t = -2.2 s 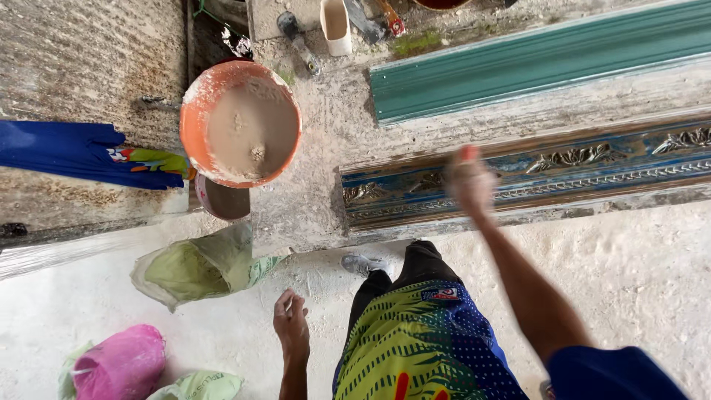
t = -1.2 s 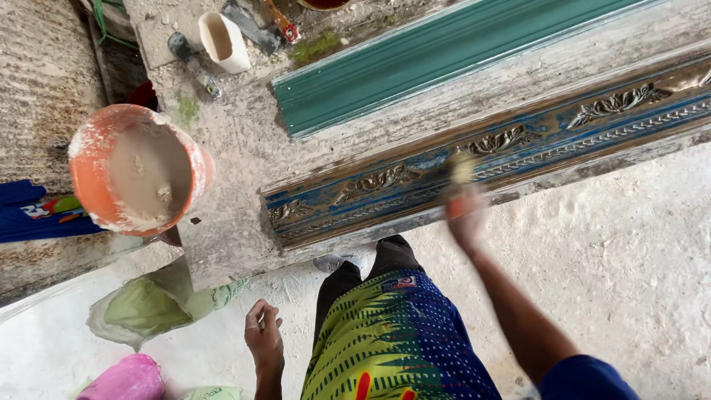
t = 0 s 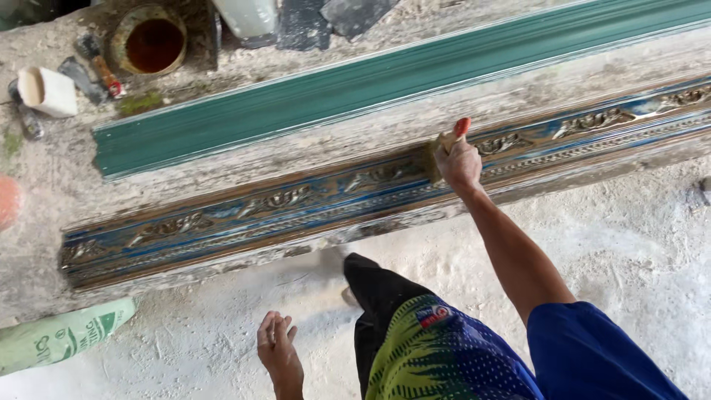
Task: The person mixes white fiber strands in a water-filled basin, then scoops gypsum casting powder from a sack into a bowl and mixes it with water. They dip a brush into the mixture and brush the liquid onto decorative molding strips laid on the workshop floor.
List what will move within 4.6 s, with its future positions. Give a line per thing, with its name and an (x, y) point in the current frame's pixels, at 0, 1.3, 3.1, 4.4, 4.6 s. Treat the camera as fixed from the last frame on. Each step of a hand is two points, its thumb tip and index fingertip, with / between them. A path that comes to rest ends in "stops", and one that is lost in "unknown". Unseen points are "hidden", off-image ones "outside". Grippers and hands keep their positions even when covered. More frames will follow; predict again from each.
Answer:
wide paintbrush with red-tipped wooden handle: (447, 150) outside (630, 156) (66, 257) (14, 244)
left hand: (277, 320)/(273, 312) (474, 180)/(458, 181) (423, 229)/(408, 225) outside outside
right hand: (437, 147)/(443, 134) outside (579, 164)/(585, 161) (73, 261)/(88, 251) (39, 239)/(47, 235)

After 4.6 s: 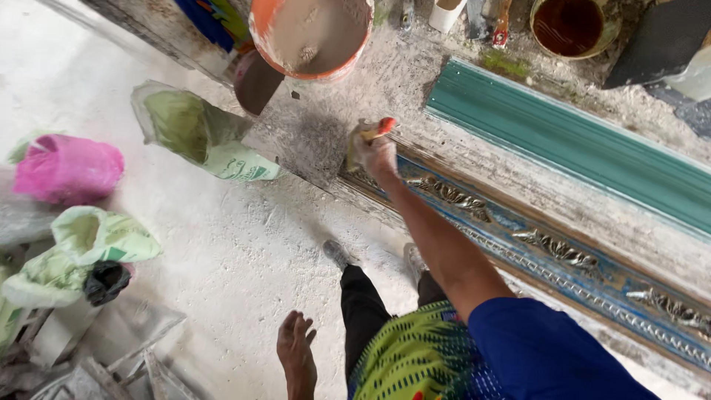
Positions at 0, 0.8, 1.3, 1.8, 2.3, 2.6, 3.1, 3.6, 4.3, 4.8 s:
wide paintbrush with red-tipped wooden handle: (367, 138) (590, 110) (572, 33) (571, 19) (571, 19) (571, 19) hidden hidden hidden hidden
small white plastic container: (447, 12) (447, 12) (447, 12) (453, 0) (302, 174) (164, 143) (113, 136) (121, 109) (178, 136) (165, 130)
left hand: (299, 319)/(296, 312) (271, 222)/(271, 218) (265, 222)/(257, 219) (277, 205)/(271, 200) (284, 191)/(285, 182) (182, 152)/(210, 144) (139, 128)/(158, 133) (145, 93)/(172, 113) (202, 121)/(210, 144) (194, 118)/(214, 134)
right hand: (352, 129)/(352, 127) (592, 114)/(596, 121) (572, 44)/(576, 60) (419, 47)/outside (317, 182)/(337, 158) (203, 151)/(227, 140) (153, 129)/(149, 140) (168, 94)/(191, 110) (218, 134)/(215, 148) (216, 122)/(224, 125)

